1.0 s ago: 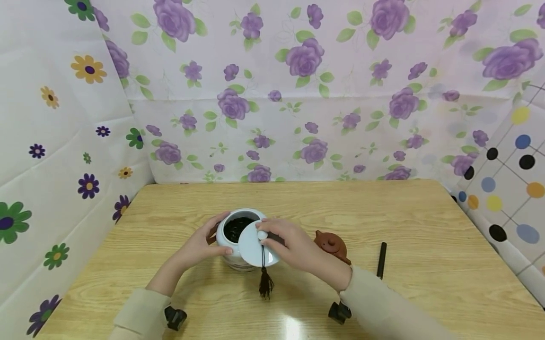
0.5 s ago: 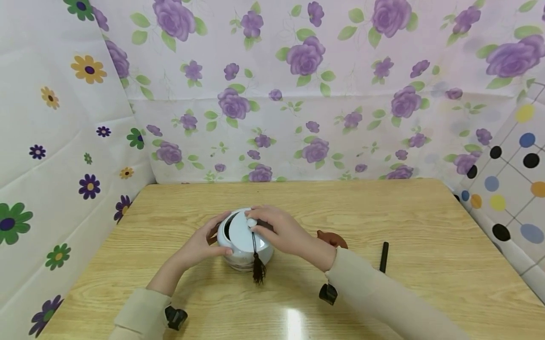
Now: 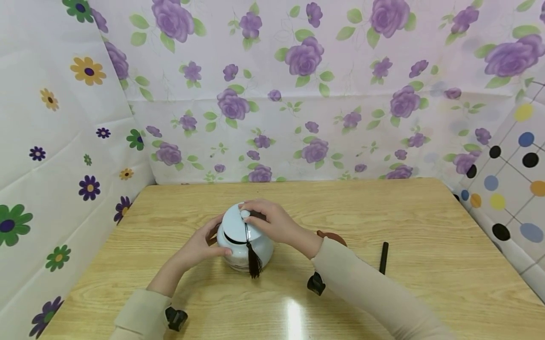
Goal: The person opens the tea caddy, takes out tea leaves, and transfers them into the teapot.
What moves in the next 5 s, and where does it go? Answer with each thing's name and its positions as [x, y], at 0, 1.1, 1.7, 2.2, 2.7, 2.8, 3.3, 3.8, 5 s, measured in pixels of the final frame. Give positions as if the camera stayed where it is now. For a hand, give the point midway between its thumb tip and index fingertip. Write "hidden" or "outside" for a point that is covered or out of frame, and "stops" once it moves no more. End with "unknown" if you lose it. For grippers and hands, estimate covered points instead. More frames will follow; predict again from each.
right hand: [239, 214] [236, 216] [247, 218] [248, 221] stops

